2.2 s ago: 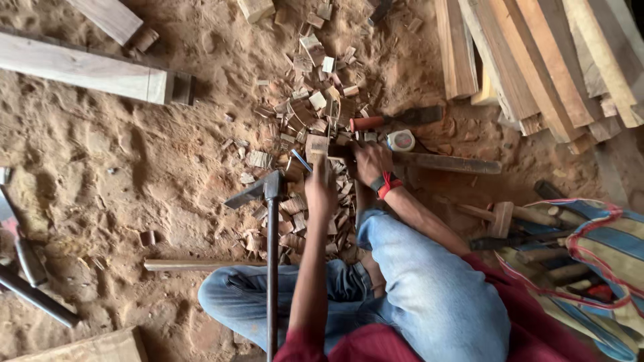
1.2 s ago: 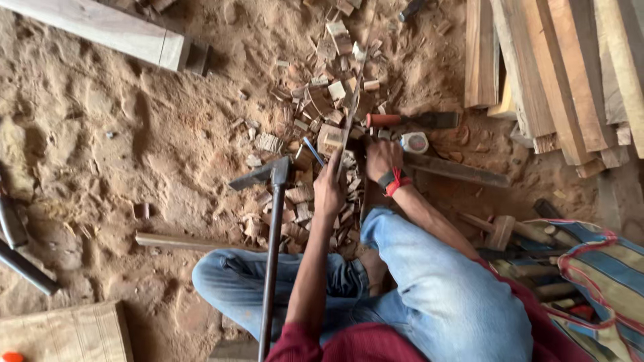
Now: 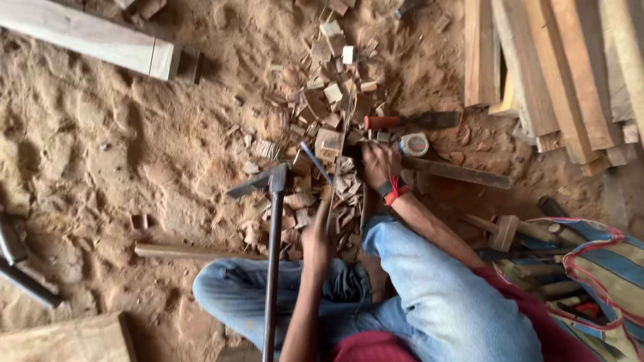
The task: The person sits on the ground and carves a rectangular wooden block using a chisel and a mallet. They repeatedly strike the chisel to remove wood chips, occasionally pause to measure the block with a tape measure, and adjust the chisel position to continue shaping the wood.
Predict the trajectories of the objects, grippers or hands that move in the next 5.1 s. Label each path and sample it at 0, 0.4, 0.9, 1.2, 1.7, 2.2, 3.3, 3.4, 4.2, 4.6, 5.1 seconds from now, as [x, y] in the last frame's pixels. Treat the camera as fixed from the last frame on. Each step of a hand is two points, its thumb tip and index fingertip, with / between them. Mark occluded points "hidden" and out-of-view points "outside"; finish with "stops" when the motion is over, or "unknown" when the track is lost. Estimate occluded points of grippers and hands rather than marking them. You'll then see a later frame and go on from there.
hand saw with cream handle: [339, 163] [338, 169] [341, 154] [340, 161] [338, 166] [346, 148] [350, 113] [349, 144] [345, 162] [344, 163] [348, 119]
rectangular wooden block: [427, 166] [427, 167] [424, 164] [423, 166] [422, 164] [406, 173] [403, 175] [402, 174] [402, 173] [416, 172] [402, 171]
left hand: [333, 216]/[326, 192] [327, 231]/[321, 207] [331, 211]/[326, 188] [328, 222]/[321, 201] [329, 233]/[323, 206] [347, 233]/[333, 202] [349, 179]/[344, 151] [345, 207]/[341, 175] [339, 243]/[334, 210] [344, 237]/[334, 203] [347, 183]/[342, 149]
right hand: [368, 149]/[362, 140] [364, 147]/[358, 138] [367, 148]/[363, 142] [370, 151]/[363, 143] [367, 149]/[362, 143] [377, 140]/[376, 138] [374, 149]/[377, 132] [374, 145]/[374, 138] [374, 144]/[372, 138] [381, 142]/[381, 130] [375, 142]/[375, 138]

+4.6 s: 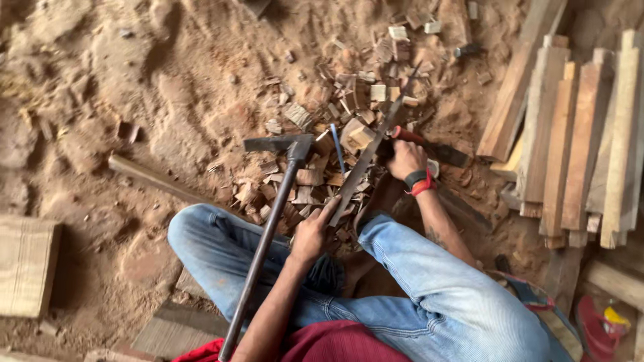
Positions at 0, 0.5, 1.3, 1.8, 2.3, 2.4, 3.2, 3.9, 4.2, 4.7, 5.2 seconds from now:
hand saw with cream handle: [365, 161] [390, 122] [363, 173] [153, 242] [111, 221] [112, 215] [134, 142] [153, 145] stops
chisel with orange handle: [429, 146] [429, 146] [429, 146] [429, 146] [429, 146] [429, 146] [427, 146] [473, 110] [430, 104] [415, 108] [391, 112]
metal adze hammer: [279, 204] [279, 204] [279, 204] [279, 204] [279, 204] [279, 204] [279, 204] [279, 204] [283, 190] [283, 191] [320, 157]
left hand: [330, 231]/[337, 195] [357, 181]/[367, 148] [326, 238]/[327, 212] [186, 284]/[162, 271] [157, 281]/[139, 271] [157, 278]/[140, 270] [155, 222]/[140, 208] [245, 201]/[237, 186] [285, 205]/[268, 176] [284, 202]/[276, 183] [303, 201]/[291, 187]
right hand: [391, 158]/[395, 148] [388, 157]/[389, 152] [384, 153]/[385, 144] [373, 145]/[390, 136] [373, 143]/[377, 143] [373, 144]/[377, 146] [382, 136]/[395, 137] [453, 95]/[463, 95] [408, 97]/[407, 96] [382, 100]/[384, 108] [360, 108]/[364, 113]

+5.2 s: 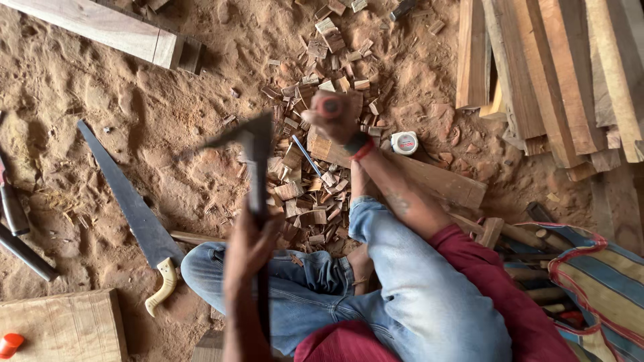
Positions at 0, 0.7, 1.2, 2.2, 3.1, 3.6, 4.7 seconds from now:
chisel with orange handle: [327, 109] [318, 122] [317, 123] [345, 98] [350, 102] [339, 103] [328, 130]
metal adze hammer: [257, 181] [285, 150] [240, 130] [273, 154] [195, 220] [194, 211] [268, 167]
left hand: [278, 218]/[268, 208] [302, 181]/[285, 168] [260, 146]/[264, 137] [300, 178]/[289, 165] [235, 196]/[232, 202] [243, 187]/[238, 192] [269, 171]/[265, 163]
right hand: [311, 112]/[318, 115] [300, 130]/[311, 129] [298, 128]/[308, 127] [325, 97]/[330, 93] [330, 94]/[336, 102] [320, 99]/[327, 107] [306, 134]/[317, 136]

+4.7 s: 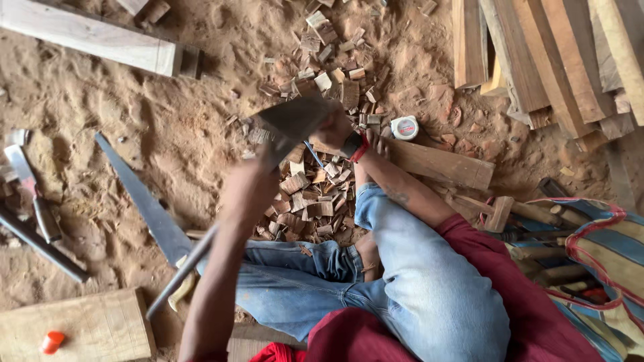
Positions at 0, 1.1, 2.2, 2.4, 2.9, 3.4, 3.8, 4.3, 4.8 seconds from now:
rectangular wooden block: [408, 157] [408, 157] [408, 148] [407, 150] [426, 157] stops
chisel with orange handle: [327, 121] [371, 53] [394, 116] [393, 119] [362, 61] [338, 70] [341, 67] [316, 96] [315, 110]
metal adze hammer: [267, 159] [200, 257] [209, 273] [206, 272] [199, 269] [190, 264] stops
left hand: [271, 165]/[267, 157] [241, 207]/[239, 209] [228, 231]/[227, 234] [225, 230]/[225, 232] [223, 227]/[219, 231] [218, 219]/[215, 224] stops
right hand: [307, 127]/[318, 128] [340, 67]/[352, 65] [357, 144]/[360, 130] [355, 140]/[358, 127] [340, 80]/[356, 58] [318, 73]/[325, 63] [319, 68]/[328, 57] [298, 109]/[310, 101] [298, 115]/[309, 111]

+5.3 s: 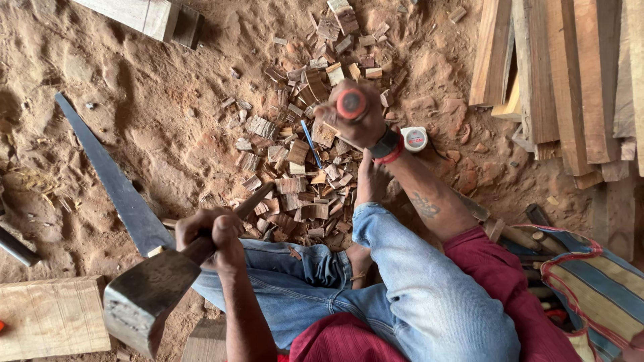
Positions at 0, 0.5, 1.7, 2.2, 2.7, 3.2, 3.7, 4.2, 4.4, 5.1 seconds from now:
chisel with orange handle: [350, 106] [354, 101] [358, 116] [351, 110] [351, 98] [361, 62] [294, 76] [299, 75] [282, 82] [295, 66]
metal adze hammer: [179, 269] [129, 247] [302, 124] [37, 124] [283, 169] [312, 228] [319, 226] [305, 208] [265, 173] [264, 179]
left hand: [221, 218]/[219, 220] [219, 207]/[217, 208] [297, 156]/[287, 129] [181, 130]/[149, 113] [295, 200]/[282, 187] [324, 248]/[311, 243] [333, 242]/[317, 236] [317, 224]/[306, 214] [284, 195]/[270, 191] [271, 198]/[264, 193]
right hand: [322, 114]/[332, 113] [321, 104]/[332, 107] [315, 116]/[321, 105] [320, 113]/[328, 113] [329, 102]/[333, 101] [354, 65]/[367, 58] [282, 37]/[287, 41] [276, 56]/[281, 40] [263, 72]/[264, 51] [286, 69]/[296, 55]

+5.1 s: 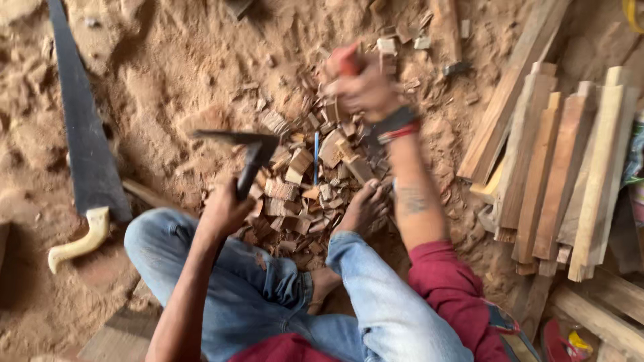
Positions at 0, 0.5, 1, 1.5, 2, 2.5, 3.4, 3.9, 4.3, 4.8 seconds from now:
rectangular wooden block: [387, 206] [387, 206] [387, 206] [389, 220] [388, 212] [529, 230] [390, 189] [388, 195] stops
chisel with orange handle: [357, 90] [425, 176] [440, 198] stops
metal adze hammer: [248, 176] [255, 205] [228, 204] [238, 200] [248, 195] [252, 195] [253, 195] [250, 198] [237, 223] [237, 223]
left hand: [249, 197]/[241, 190] [262, 226]/[256, 220] [236, 230]/[228, 227] [249, 219]/[240, 217] [262, 210]/[252, 207] [268, 208]/[256, 206] [266, 209]/[254, 202] [263, 213]/[252, 204] [310, 171]/[307, 148] [320, 151]/[323, 118]
right hand: [327, 84]/[342, 77] [406, 159]/[404, 146] [402, 196]/[417, 185] [397, 226]/[378, 223] [400, 220]/[393, 214] [480, 219]/[510, 209] [381, 185]/[384, 167] [380, 190]/[382, 170] [387, 198]/[389, 174] [388, 198]/[388, 181]

